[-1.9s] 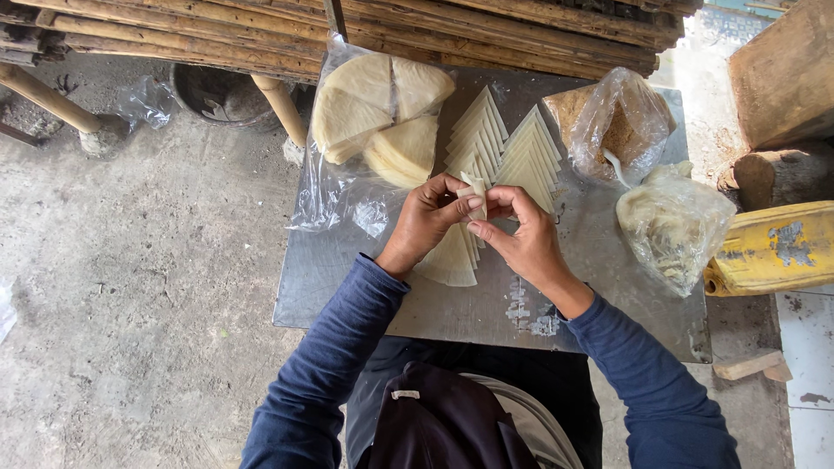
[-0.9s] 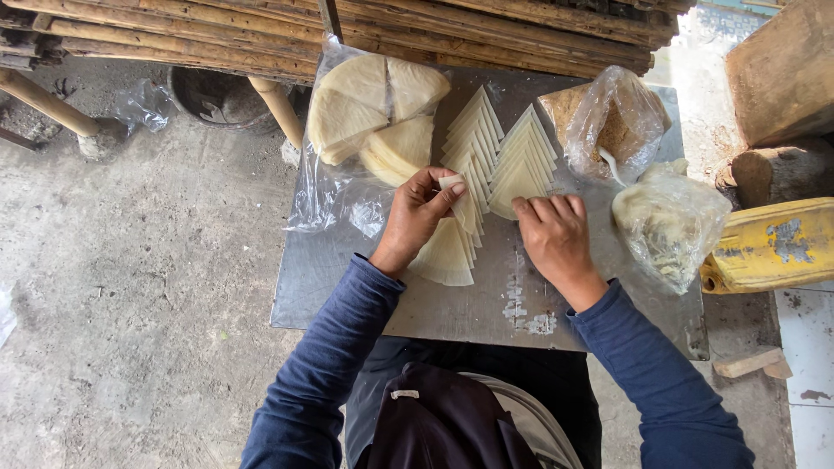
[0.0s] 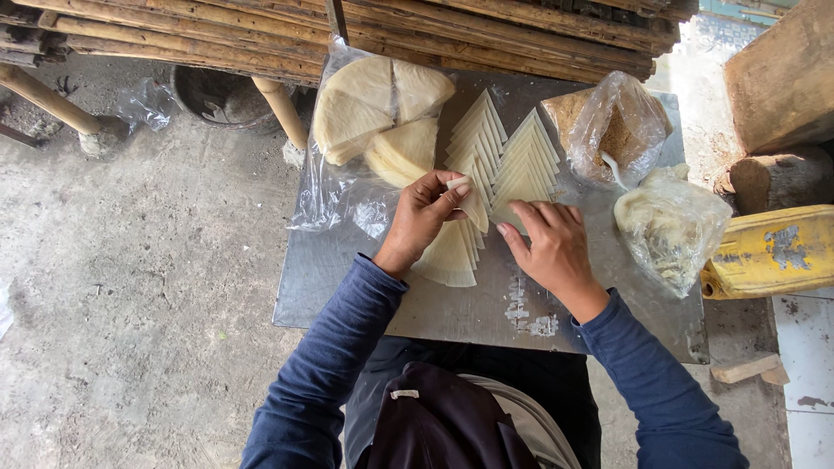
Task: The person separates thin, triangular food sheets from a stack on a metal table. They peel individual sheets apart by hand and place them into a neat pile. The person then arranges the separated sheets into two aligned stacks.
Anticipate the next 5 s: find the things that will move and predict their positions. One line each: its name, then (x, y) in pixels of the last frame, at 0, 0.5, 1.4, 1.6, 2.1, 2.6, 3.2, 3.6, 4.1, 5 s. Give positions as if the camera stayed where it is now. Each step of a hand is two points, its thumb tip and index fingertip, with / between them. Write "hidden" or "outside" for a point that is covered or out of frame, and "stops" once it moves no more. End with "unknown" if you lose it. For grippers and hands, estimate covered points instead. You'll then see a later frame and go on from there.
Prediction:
thin triangular pastry sheet: (470, 203) (496, 201) (518, 200) (519, 200) (520, 205) stops
clear plastic bag of stacked pastry wedges: (378, 122) (378, 122) (378, 122) (378, 122) (378, 122) (378, 122) (379, 116) (382, 123) (383, 104) (380, 106)
left hand: (464, 187)/(468, 183) (457, 179)/(478, 187) (456, 179)/(464, 183) (455, 180)/(463, 183) (454, 180)/(462, 185) (408, 199)/(413, 194) (357, 180)/(355, 184) (364, 177)/(372, 178) (379, 156)/(387, 154) (335, 132)/(369, 129)
right hand: (500, 226)/(512, 202) (500, 207)/(501, 202) (528, 220)/(522, 207) (521, 225)/(515, 211) (515, 234)/(511, 220) (496, 233)/(503, 209) (373, 194)/(381, 183) (411, 198)/(407, 162) (412, 147)/(409, 92) (419, 158)/(394, 122)

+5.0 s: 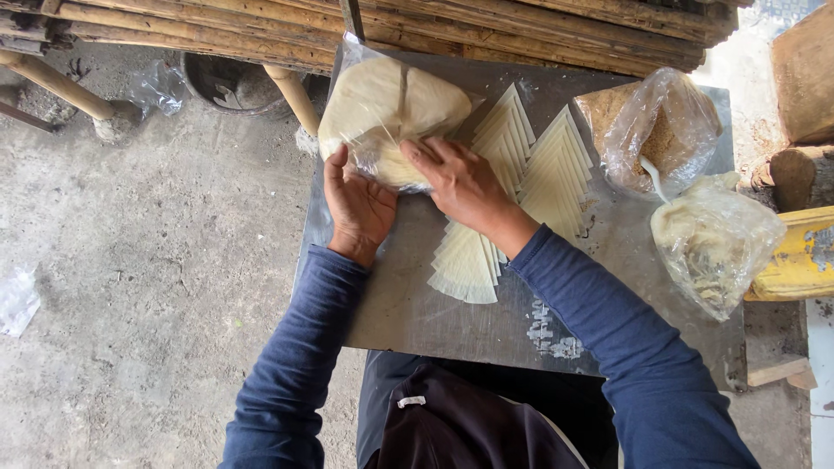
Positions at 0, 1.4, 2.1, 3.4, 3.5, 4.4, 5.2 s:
clear plastic bag of stacked pastry wedges: (391, 120) (385, 138) stops
left hand: (343, 150)/(379, 142) (351, 167)/(372, 177) (329, 209)/(328, 195) (484, 272)/(469, 245) (484, 272)/(469, 245) (555, 269)/(535, 218) (566, 265)/(535, 212)
right hand: (433, 176)/(406, 140) (425, 209)/(399, 164) (405, 217)/(403, 155) (695, 266)/(680, 242) (696, 266)/(680, 247) (688, 256)/(668, 238) (585, 205)/(562, 179)

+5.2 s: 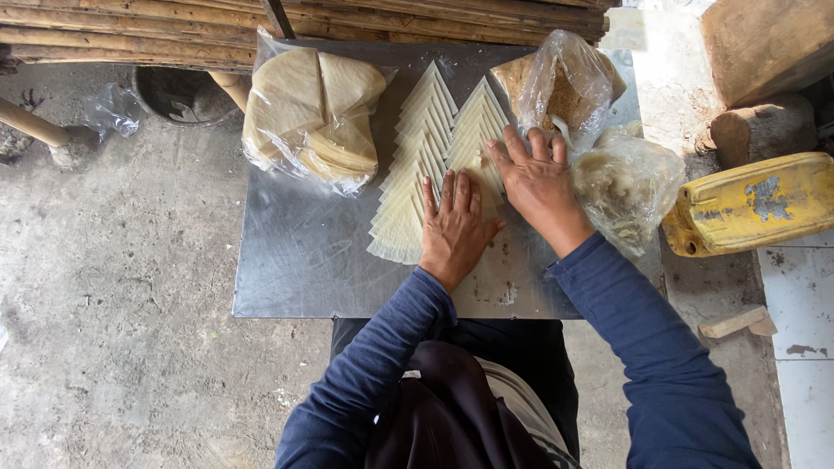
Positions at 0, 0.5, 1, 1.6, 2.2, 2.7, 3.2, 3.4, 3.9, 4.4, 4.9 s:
right hand: (514, 167)/(491, 144) (517, 166)/(472, 159) (518, 133)/(483, 120) (504, 142)/(472, 129) (524, 143)/(480, 135) (522, 117)/(485, 105) (517, 81)/(481, 107) (506, 85)/(484, 102) (513, 127)/(502, 92) (521, 118)/(490, 102) (518, 118)/(492, 86)

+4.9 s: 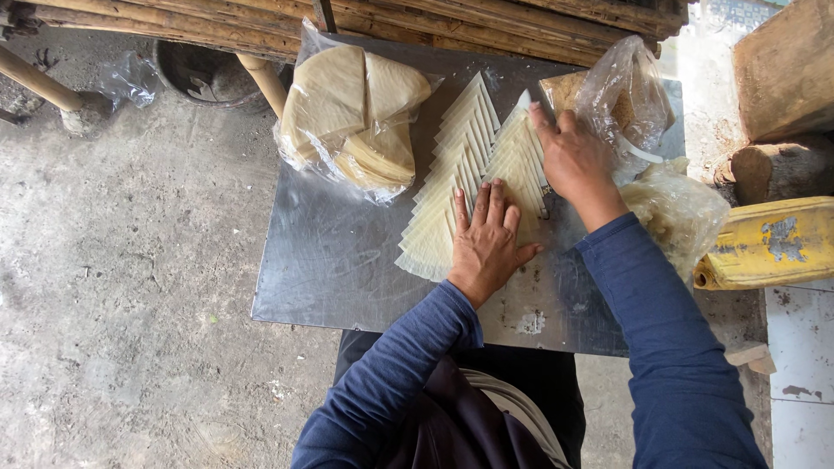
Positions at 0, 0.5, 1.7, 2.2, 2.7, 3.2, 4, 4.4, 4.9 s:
left hand: (540, 248)/(508, 204) (542, 242)/(509, 201) (496, 143)/(502, 124) (498, 142)/(498, 125) (503, 141)/(496, 123) (494, 141)/(494, 133) (449, 190)/(448, 171) (429, 224)/(428, 199) (421, 231)/(416, 205)
right hand: (556, 137)/(533, 101) (567, 131)/(552, 90) (555, 132)/(530, 108) (558, 112)/(539, 93) (573, 114)/(545, 93) (581, 132)/(558, 105) (670, 249)/(665, 216) (671, 259)/(650, 238) (480, 254)/(457, 221)

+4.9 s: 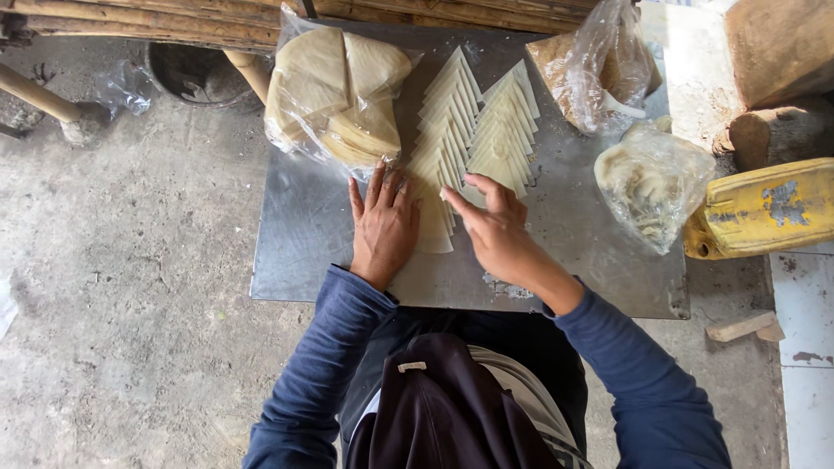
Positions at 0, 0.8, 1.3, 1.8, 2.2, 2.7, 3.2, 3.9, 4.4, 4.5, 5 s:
left hand: (414, 205)/(407, 180) (414, 204)/(409, 184) (412, 198)/(412, 187) (421, 151)/(425, 128) (420, 150)/(427, 129) (422, 149)/(427, 125) (420, 147)/(425, 122) (422, 147)/(425, 125) stops
right hand: (473, 222)/(448, 191) (458, 212)/(430, 195) (471, 174)/(438, 157) (477, 158)/(447, 149) (486, 131)/(457, 110) (681, 223)/(659, 195) (654, 212)/(642, 189) (655, 212)/(638, 193) (523, 171)/(499, 146) (495, 164)/(464, 137) (481, 124)/(450, 110)

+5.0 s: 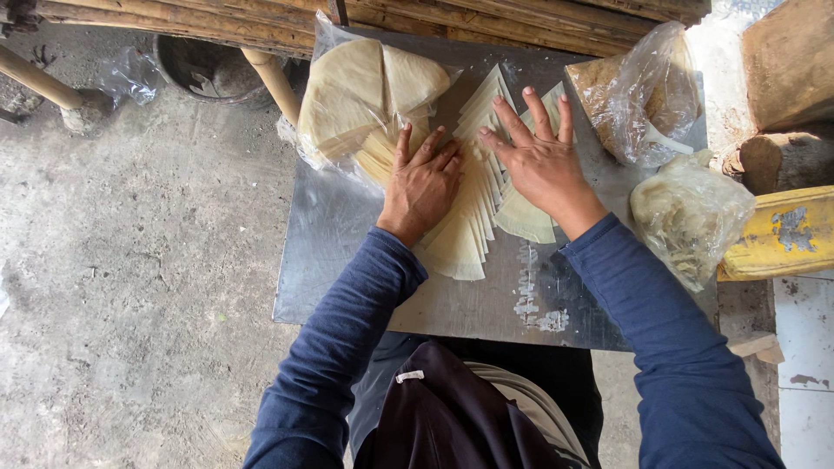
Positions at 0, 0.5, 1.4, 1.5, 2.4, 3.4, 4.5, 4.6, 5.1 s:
left hand: (458, 173)/(459, 152) (460, 173)/(460, 151) (453, 157)/(456, 140) (452, 147)/(455, 126) (462, 140)/(464, 116) stops
right hand: (514, 148)/(483, 133) (522, 157)/(479, 151) (516, 115)/(510, 117) (515, 110)/(502, 106) (517, 99)/(494, 82) (539, 115)/(490, 108) (554, 96)/(516, 78) (548, 89)/(514, 72) (526, 109)/(494, 100)

